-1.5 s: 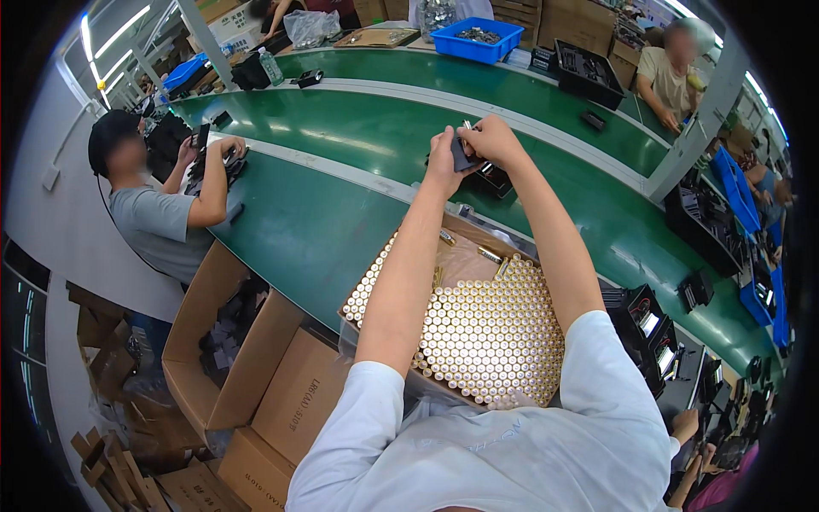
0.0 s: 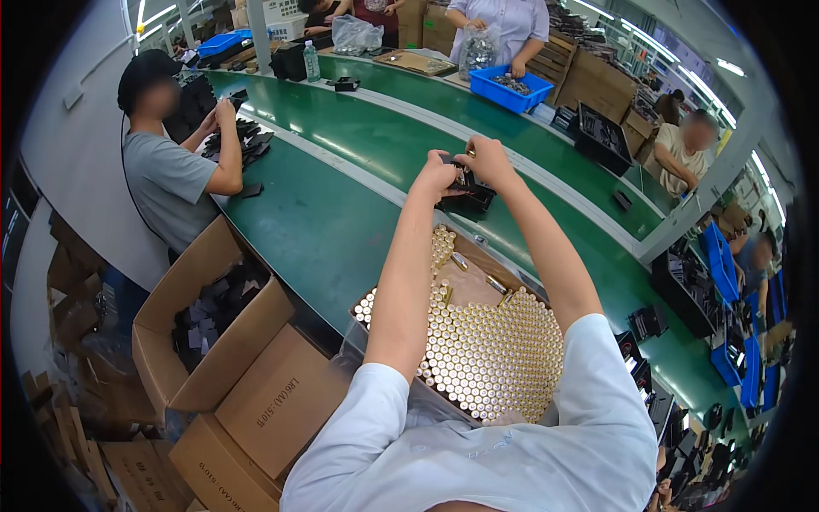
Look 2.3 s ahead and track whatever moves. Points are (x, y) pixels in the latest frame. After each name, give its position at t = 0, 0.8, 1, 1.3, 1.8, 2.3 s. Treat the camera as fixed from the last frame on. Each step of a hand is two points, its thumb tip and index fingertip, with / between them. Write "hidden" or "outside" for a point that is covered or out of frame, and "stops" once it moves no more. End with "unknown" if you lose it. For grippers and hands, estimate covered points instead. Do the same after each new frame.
black plastic battery box with hinged lid: (459, 177) (406, 170) (404, 166) (402, 166) (385, 159) (385, 159)
black plastic battery box with hinged lid: (476, 198) (454, 169) (447, 173) (452, 182) (479, 206) (479, 192)
left hand: (457, 175)/(448, 156) (423, 174)/(413, 159) (414, 169)/(398, 152) (420, 167)/(397, 145) (476, 195)/(454, 191) (477, 179)/(467, 169)
right hand: (461, 156)/(469, 156) (440, 190)/(447, 188) (446, 190)/(451, 190) (466, 200)/(471, 200) (498, 278)/(505, 276) (468, 263)/(473, 260)

